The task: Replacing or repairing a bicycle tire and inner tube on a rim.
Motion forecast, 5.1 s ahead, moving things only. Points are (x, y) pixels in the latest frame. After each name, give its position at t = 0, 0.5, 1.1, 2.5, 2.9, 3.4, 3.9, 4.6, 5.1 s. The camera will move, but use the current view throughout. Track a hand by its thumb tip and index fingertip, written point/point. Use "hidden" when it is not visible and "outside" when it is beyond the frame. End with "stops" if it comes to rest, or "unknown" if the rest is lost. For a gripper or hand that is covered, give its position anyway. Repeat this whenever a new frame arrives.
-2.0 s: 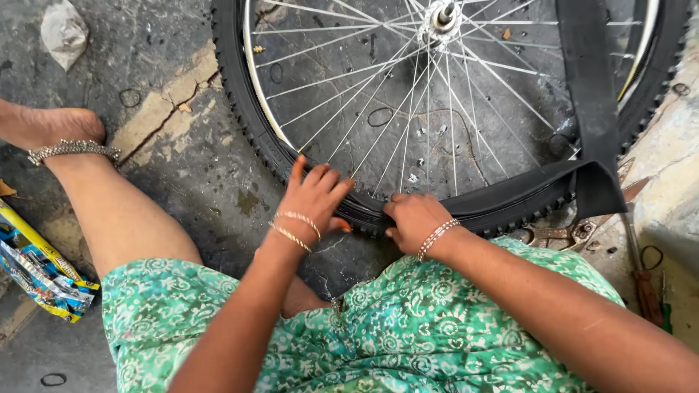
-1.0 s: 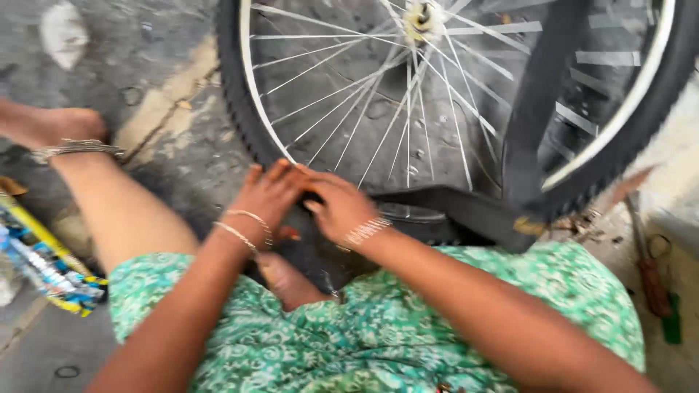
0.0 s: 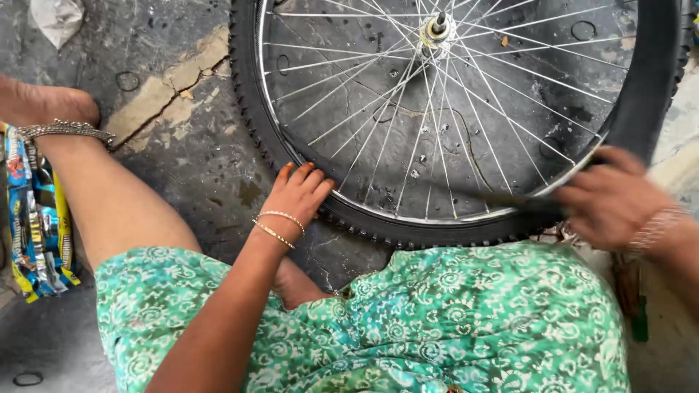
spoked bicycle wheel with black knobby tire: (437, 33) (430, 27) (438, 41) (421, 20) (429, 22) (432, 20) (427, 5) (433, 24) (428, 28)
black rubber inner tube: (606, 175) (590, 183) (566, 185) (560, 163) (559, 165) (557, 156) (547, 149) (537, 160) (549, 151)
left hand: (314, 200)/(330, 179) (310, 199)/(326, 182) (312, 222)/(318, 182) (359, 238)/(363, 191) (370, 238)/(366, 208) (356, 240)/(361, 208) (297, 206)/(299, 141) (299, 207)/(310, 174) (306, 227)/(320, 202)
right hand: (574, 216)/(555, 194) (355, 178)/(357, 158) (353, 229)/(355, 219) (443, 216)/(443, 209) (433, 238)/(437, 222) (401, 239)/(418, 222) (328, 213)/(319, 178) (378, 219)/(366, 196) (367, 241)/(370, 224)

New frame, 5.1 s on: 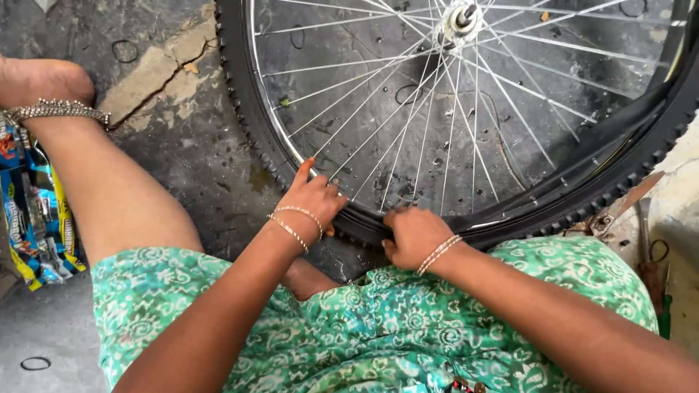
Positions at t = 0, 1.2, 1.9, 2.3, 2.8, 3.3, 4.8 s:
spoked bicycle wheel with black knobby tire: (461, 24) (445, 26) (455, 15) (451, 25) outside outside (436, 19)
black rubber inner tube: (584, 153) (513, 204) hidden hidden hidden hidden hidden
left hand: (326, 228)/(341, 201) (309, 210)/(316, 154) (312, 224)/(321, 201) (312, 229)/(317, 211) (303, 211)/(316, 161) (344, 225)/(353, 189) (429, 247)/(412, 237)
right hand: (390, 242)/(393, 225) (428, 202)/(424, 192) (415, 258)/(432, 243) (416, 262)/(430, 245) (383, 233)/(389, 212) (559, 195)/(535, 174) (452, 221)/(475, 223)

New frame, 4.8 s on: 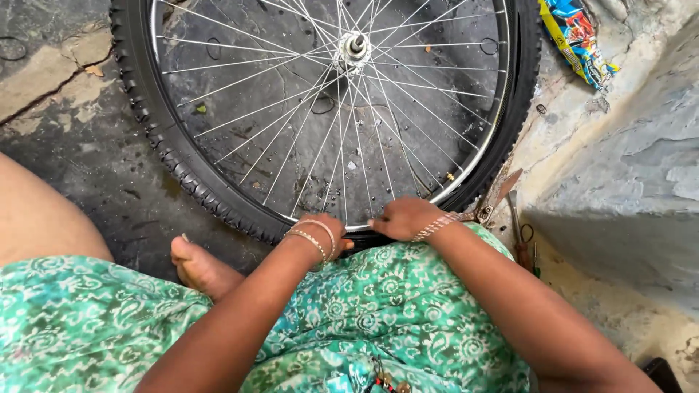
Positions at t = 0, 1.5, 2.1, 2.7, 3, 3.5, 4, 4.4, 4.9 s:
spoked bicycle wheel with black knobby tire: (353, 50) (362, 35) (382, 45) (372, 49) (369, 49) (375, 39) (397, 44) (364, 36) (375, 42)
left hand: (351, 249)/(336, 241) (332, 242)/(344, 205) (351, 251)/(358, 224) (324, 239)/(334, 210) (300, 227)/(301, 215) (319, 243)/(299, 236) (323, 216)/(327, 186) (326, 228)/(335, 200) (329, 232)/(324, 228)
right hand: (369, 222)/(389, 226) (381, 213)/(370, 204) (362, 243)/(375, 228) (346, 233)/(341, 207) (347, 234)/(346, 221) (332, 257)/(348, 241) (430, 223)/(440, 211) (366, 224)/(360, 211) (339, 234)/(359, 232)

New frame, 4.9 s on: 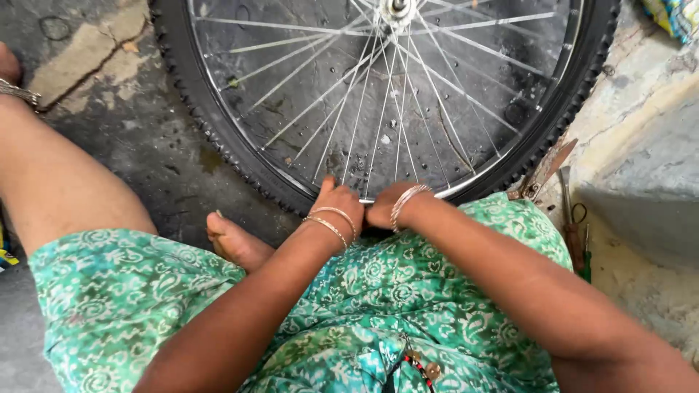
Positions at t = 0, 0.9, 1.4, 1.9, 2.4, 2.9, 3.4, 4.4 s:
spoked bicycle wheel with black knobby tire: (398, 11) (397, 25) (370, 19) (384, 23) (395, 13) (364, 12) (381, 4) outside
left hand: (357, 215)/(351, 211) (321, 214)/(316, 187) (327, 217)/(328, 179) (343, 232)/(333, 215) (350, 223)/(350, 177) (265, 199)/(256, 147) (246, 182)/(256, 158) (72, 189)/(80, 178)
right hand: (366, 218)/(387, 215) (391, 231)/(404, 212) (367, 212)/(367, 191) (381, 234)/(395, 217) (473, 190)/(473, 175) (306, 211)/(301, 173) (277, 195)/(288, 180) (225, 54)/(245, 41)

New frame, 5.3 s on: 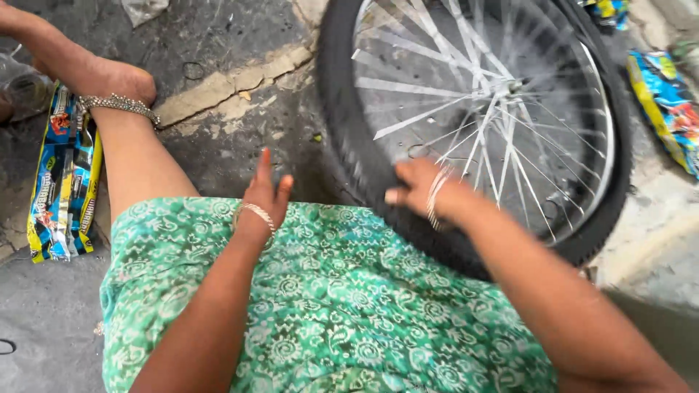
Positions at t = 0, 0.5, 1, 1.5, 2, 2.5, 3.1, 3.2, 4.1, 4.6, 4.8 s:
spoked bicycle wheel with black knobby tire: (505, 94) (472, 94) (486, 105) (487, 107) outside outside hidden hidden hidden outside outside
left hand: (291, 179)/(261, 148) (336, 194)/(312, 186) (331, 180)/(329, 179) (334, 142)/(337, 138) unknown
right hand: (389, 200)/(403, 181) (384, 241)/(388, 221) (392, 255)/(385, 245) (384, 237)/(372, 219) (353, 267)/(345, 200) unknown

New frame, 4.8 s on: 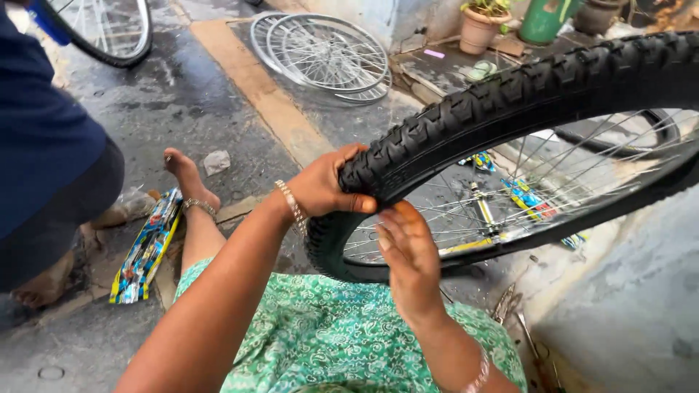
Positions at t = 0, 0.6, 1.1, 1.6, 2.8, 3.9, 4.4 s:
spoked bicycle wheel with black knobby tire: (484, 202) (506, 209) (500, 216) (503, 217) (486, 200) (493, 196) (508, 202)
left hand: (373, 210)/(380, 164) (385, 214)/(391, 183) (381, 205)/(379, 184) (388, 203)/(382, 182) (383, 203)/(371, 187) (392, 194)/(390, 149) (406, 213)/(394, 141)
right hand: (388, 237)/(398, 201) (392, 245)/(375, 202) (354, 246)/(339, 238) (374, 231)/(382, 215) (346, 225)/(349, 230) (437, 169)/(429, 147) (441, 157)/(438, 140)

